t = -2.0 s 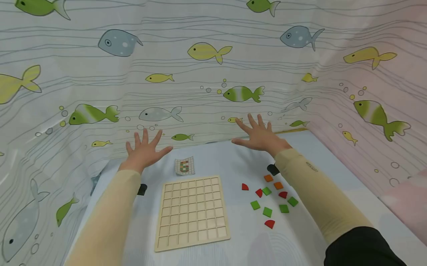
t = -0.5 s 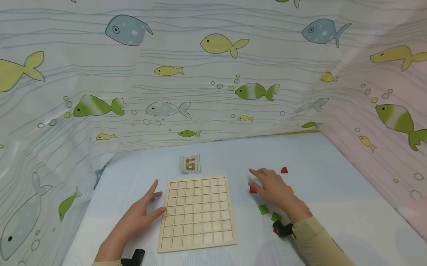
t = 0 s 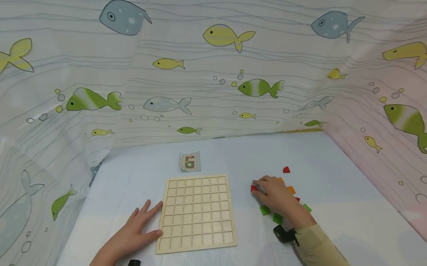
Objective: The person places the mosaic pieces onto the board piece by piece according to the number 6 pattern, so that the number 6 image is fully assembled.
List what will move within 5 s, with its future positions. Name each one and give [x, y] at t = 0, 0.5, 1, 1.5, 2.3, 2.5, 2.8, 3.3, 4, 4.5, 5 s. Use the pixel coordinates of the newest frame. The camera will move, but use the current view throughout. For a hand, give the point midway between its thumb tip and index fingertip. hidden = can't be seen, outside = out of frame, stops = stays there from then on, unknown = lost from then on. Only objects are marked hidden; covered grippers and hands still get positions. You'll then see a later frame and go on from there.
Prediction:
red quarter-circle tile: [254, 188] [252, 190] [253, 190] [246, 183] [217, 184] [212, 186] [208, 187] stops
right hand: [250, 189] [249, 194] [248, 195] [240, 188] [212, 189] [208, 192] [203, 192] [200, 194] [223, 192] [254, 190] [274, 188]

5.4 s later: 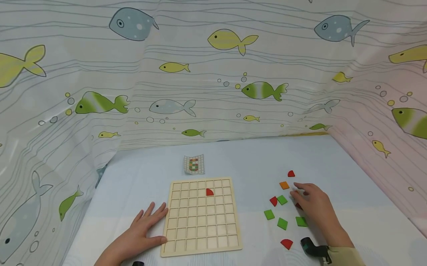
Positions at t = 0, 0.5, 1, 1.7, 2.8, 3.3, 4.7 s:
orange square tile: [295, 193] [295, 193] [294, 194] [292, 191] [245, 184] [230, 186] [201, 193]
right hand: [289, 191] [290, 194] [291, 198] [288, 195] [242, 187] [226, 188] [196, 196]

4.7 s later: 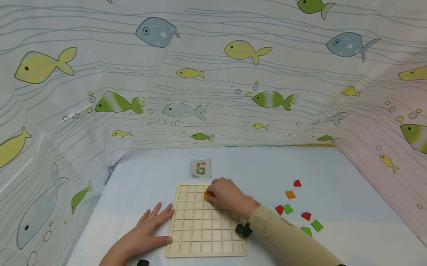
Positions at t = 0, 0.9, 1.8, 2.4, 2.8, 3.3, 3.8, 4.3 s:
red quarter-circle tile: [297, 183] [297, 183] [297, 183] [297, 183] [297, 183] [296, 185] [297, 184] [283, 180]
right hand: [203, 199] [207, 198] [258, 195] [292, 185] [295, 185] [294, 188] [295, 189] [281, 184]

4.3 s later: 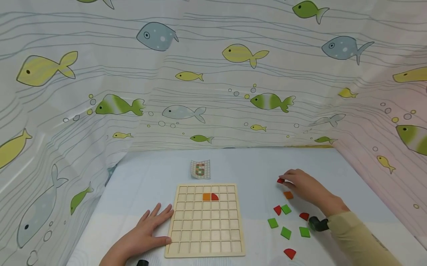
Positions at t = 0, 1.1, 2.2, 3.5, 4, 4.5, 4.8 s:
red quarter-circle tile: [281, 180] [227, 184] [201, 191] [198, 198] stops
right hand: [280, 184] [225, 187] [198, 194] [194, 201] [200, 197] [219, 196] [233, 199]

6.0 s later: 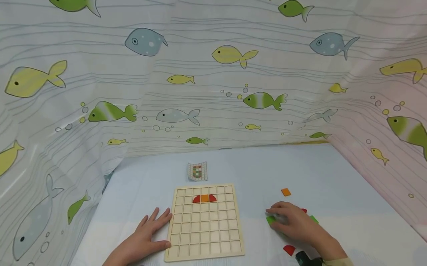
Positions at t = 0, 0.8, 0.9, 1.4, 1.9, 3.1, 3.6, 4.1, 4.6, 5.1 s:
green square tile: [270, 219] [270, 220] [270, 219] [263, 216] [244, 205] [213, 201] [204, 203] [198, 206] stops
right hand: [265, 221] [266, 224] [267, 224] [260, 220] [240, 208] [208, 203] [199, 205] [193, 210] stops

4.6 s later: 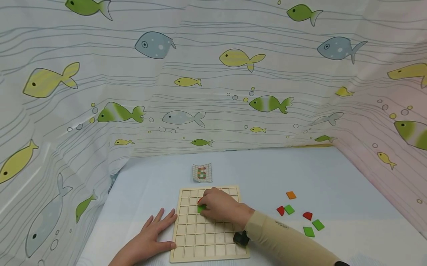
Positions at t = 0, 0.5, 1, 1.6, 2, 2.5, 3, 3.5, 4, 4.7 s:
right hand: [196, 211] [196, 213] [204, 207] [238, 197] [258, 194] [274, 191] [283, 192] [286, 199] [286, 199] [283, 197]

